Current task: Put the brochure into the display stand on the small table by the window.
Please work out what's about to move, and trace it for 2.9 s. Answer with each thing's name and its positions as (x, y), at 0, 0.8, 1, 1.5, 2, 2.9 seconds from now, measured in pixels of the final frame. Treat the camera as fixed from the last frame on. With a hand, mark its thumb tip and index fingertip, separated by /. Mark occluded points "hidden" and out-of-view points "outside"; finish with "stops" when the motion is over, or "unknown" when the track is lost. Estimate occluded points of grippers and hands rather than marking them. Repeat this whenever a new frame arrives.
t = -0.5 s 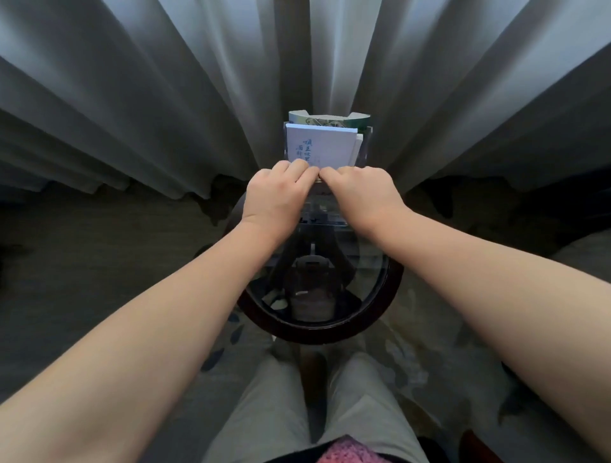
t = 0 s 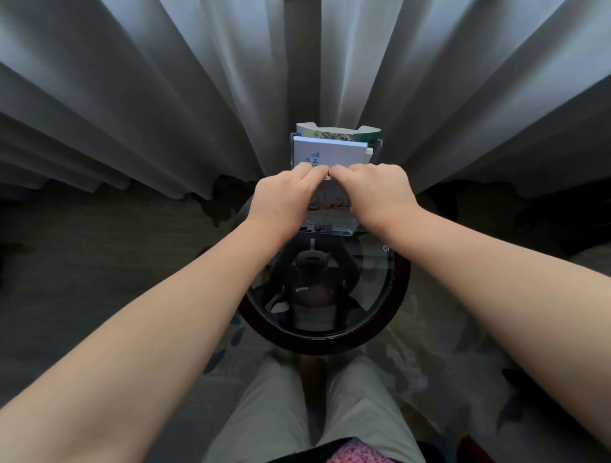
stack of brochures with blossom picture: (328, 194) (332, 190) (330, 191) (328, 196) (328, 207) (335, 189)
left hand: (297, 201)/(316, 174) (341, 249)/(339, 214) (344, 234)/(338, 202) (341, 243)/(337, 213) (344, 243)/(336, 215) (335, 246)/(336, 200)
right hand: (350, 187)/(336, 166) (363, 188)/(346, 170) (362, 196)/(345, 177) (356, 199)/(337, 181) (349, 212)/(337, 204) (368, 225)/(356, 181)

